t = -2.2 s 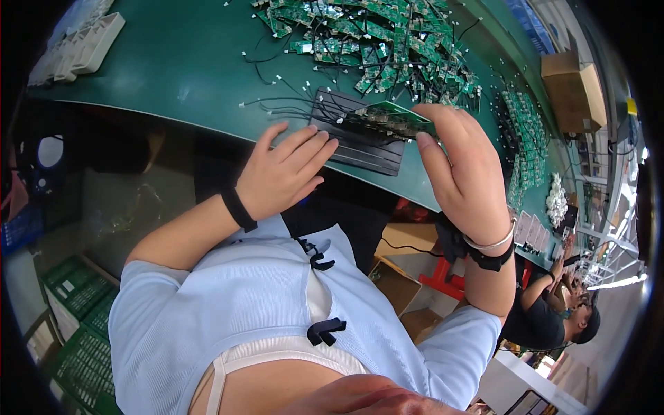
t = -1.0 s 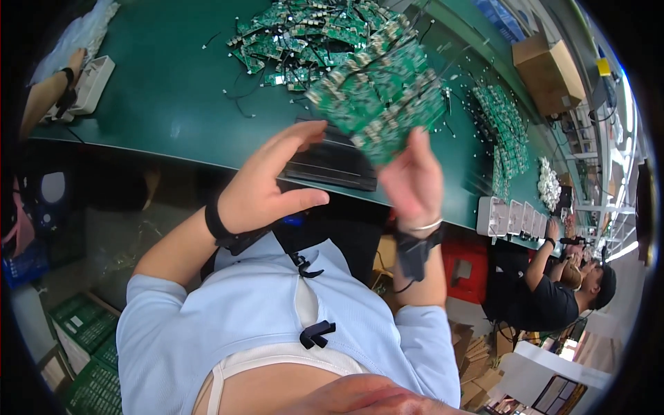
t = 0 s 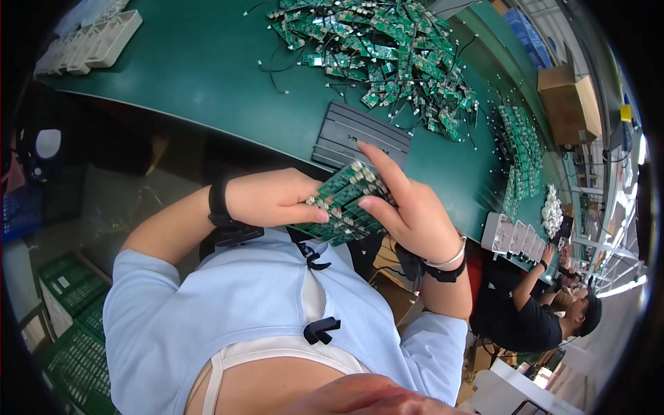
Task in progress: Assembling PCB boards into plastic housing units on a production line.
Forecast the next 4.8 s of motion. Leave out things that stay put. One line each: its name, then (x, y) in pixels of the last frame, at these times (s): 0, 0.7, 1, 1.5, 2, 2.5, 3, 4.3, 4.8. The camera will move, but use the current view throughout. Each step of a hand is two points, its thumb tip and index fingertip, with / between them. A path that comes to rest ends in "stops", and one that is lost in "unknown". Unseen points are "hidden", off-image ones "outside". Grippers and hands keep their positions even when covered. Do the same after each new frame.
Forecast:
green PCB panel with black wires: (348, 202) (408, 131) (389, 124) (374, 107) (405, 87) (454, 85) (418, 48) (433, 313) (407, 324)
left hand: (327, 218)/(328, 214) (340, 197)/(354, 149) (330, 200)/(353, 149) (325, 199)/(352, 149) (332, 197)/(358, 152) (383, 91)/(382, 30) (416, 67)/(411, 55) (407, 304)/(410, 297) (393, 329)/(392, 318)
right hand: (369, 200)/(363, 158) (444, 133)/(447, 117) (422, 129)/(423, 109) (399, 117)/(402, 95) (419, 60)/(417, 49) (490, 56)/(493, 51) (442, 27)/(452, 26) (441, 318)/(442, 311) (376, 322)/(372, 319)

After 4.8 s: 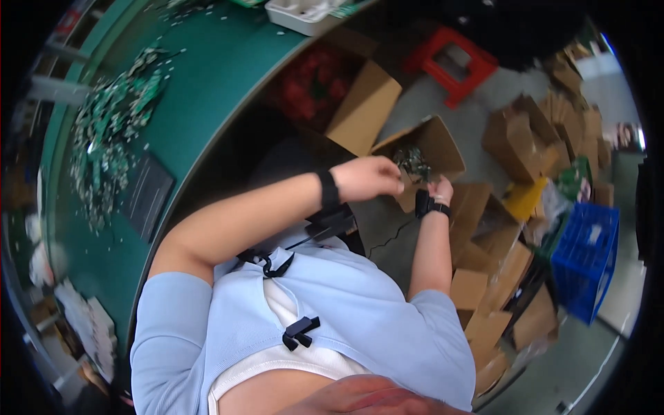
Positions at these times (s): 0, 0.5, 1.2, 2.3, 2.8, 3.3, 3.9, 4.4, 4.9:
black slotted jig plate: (147, 196) (147, 196) (154, 203) (138, 216) stops
green PCB panel with black wires: hidden hidden hidden outside outside hidden (104, 176) (109, 175) (93, 225)
left hand: (401, 192)/(398, 177) (176, 235)/(149, 203) (163, 247)/(119, 213) (159, 255)/(115, 229) (160, 248)/(122, 223) (159, 249)/(127, 224) (173, 246)/(148, 228) (173, 244)/(150, 227) unknown
right hand: (438, 171)/(434, 172) (300, 50)/(300, 37) (172, 107)/(132, 62) outside outside unknown

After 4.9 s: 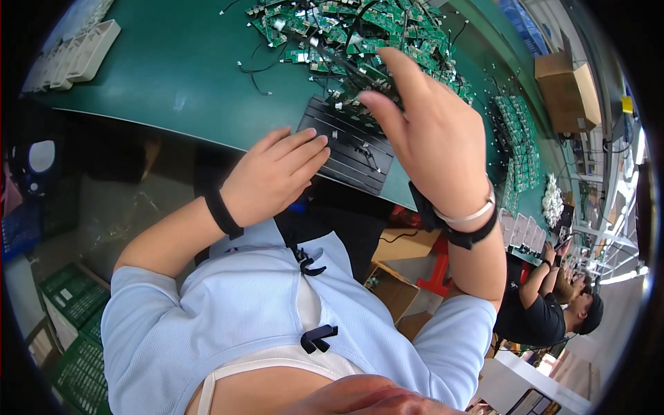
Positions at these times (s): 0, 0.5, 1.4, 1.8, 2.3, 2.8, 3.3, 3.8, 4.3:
green PCB panel with black wires: (355, 81) (408, 77) (361, 180) (360, 216) (411, 222) (425, 200) (372, 165) (344, 145) (401, 113)
right hand: (369, 99)/(385, 61) (434, 42)/(438, 44) (418, 178)/(408, 145) (368, 216)/(391, 171) (440, 219)/(462, 210) (447, 199)/(470, 192) (385, 161)/(406, 148) (351, 137)/(371, 120) (419, 66)/(427, 69)

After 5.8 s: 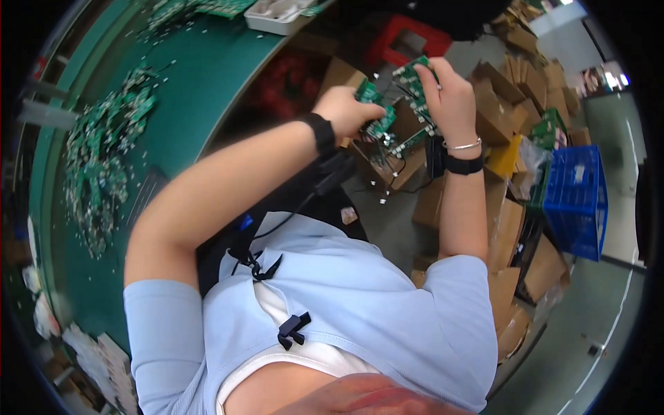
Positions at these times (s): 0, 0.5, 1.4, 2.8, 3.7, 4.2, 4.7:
black slotted jig plate: (148, 197) (148, 197) (148, 197) (117, 179) (121, 154) (137, 153) (138, 160)
green PCB panel with black wires: (417, 95) (438, 115) hidden hidden hidden hidden hidden
bunch of thin green PCB edge strips: hidden hidden hidden (161, 174) (151, 176) (131, 181) (136, 162)
left hand: (383, 108)/(377, 107) (420, 146)/(409, 143) (260, 197)/(230, 148) (171, 180)/(143, 176) (154, 188)/(138, 180) (138, 179)/(137, 172) (141, 173)/(138, 168)
right hand: (415, 67)/(422, 65) (445, 98)/(448, 104) (297, 123)/(291, 115) (136, 170)/(120, 153) (144, 126)/(138, 107) (166, 132)/(151, 117) (169, 141)/(149, 127)

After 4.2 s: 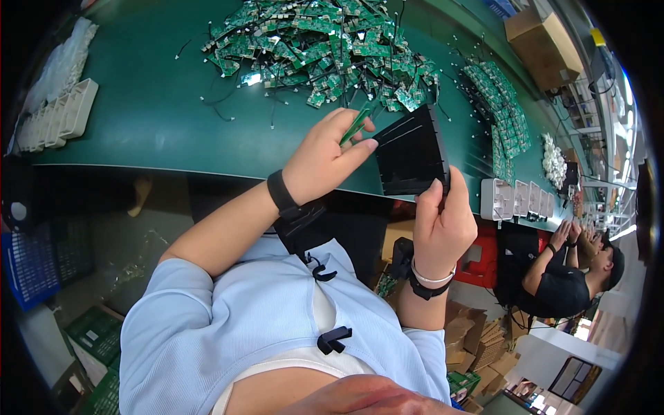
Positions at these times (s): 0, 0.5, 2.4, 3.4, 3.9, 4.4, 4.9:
black slotted jig plate: (411, 153) (406, 157) (407, 160) (434, 173) (428, 178) (440, 175) (424, 182)
bunch of thin green PCB edge strips: (356, 123) (383, 133) (377, 156) (395, 163) (412, 169) (387, 152) (347, 136)
left hand: (363, 137)/(368, 129) (373, 142)/(374, 133) (359, 155)/(354, 148) (383, 167)/(380, 157) (386, 172)/(384, 163) (375, 163)/(369, 145) (352, 143)/(347, 141)
right hand: (431, 184)/(446, 166) (424, 189)/(439, 170) (419, 192)/(435, 174) (456, 205)/(464, 191) (439, 212)/(453, 196) (468, 210)/(474, 194) (462, 209)/(458, 200)

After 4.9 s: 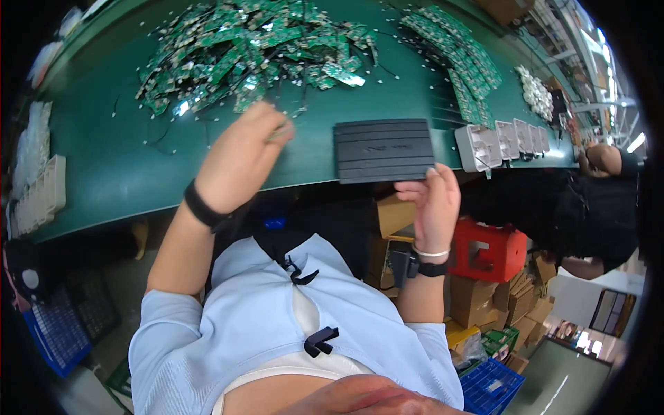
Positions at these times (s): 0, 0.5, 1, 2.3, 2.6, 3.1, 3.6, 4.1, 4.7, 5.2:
black slotted jig plate: (384, 150) (327, 142) (327, 142) (327, 142) (327, 142) (327, 142) (327, 142) (327, 142) (327, 142) hidden
bunch of thin green PCB edge strips: (278, 131) (281, 140) (315, 173) (309, 211) (310, 212) (309, 213) (308, 217) (310, 214) (267, 137) (245, 157)
green PCB panel with black wires: hidden hidden (486, 72) (343, 107) (315, 116) (321, 115) (325, 93) (370, 60) (359, 89) (322, 135)
left hand: (284, 136)/(281, 136) (292, 149)/(299, 153) (301, 184)/(309, 143) (281, 199)/(294, 173) (281, 202)/(297, 173) (281, 203)/(297, 174) (281, 202)/(294, 176) (287, 201)/(295, 176) (300, 165)/(288, 119) (286, 173)/(286, 137)
right hand: (436, 168)/(430, 159) (419, 122)/(434, 109) (496, 73)/(495, 81) (387, 120)/(371, 88) (343, 115)/(328, 81) (348, 103)/(336, 85) (327, 68)/(325, 48) (402, 33)/(401, 31) (405, 99)/(393, 82) (380, 167)/(354, 142)

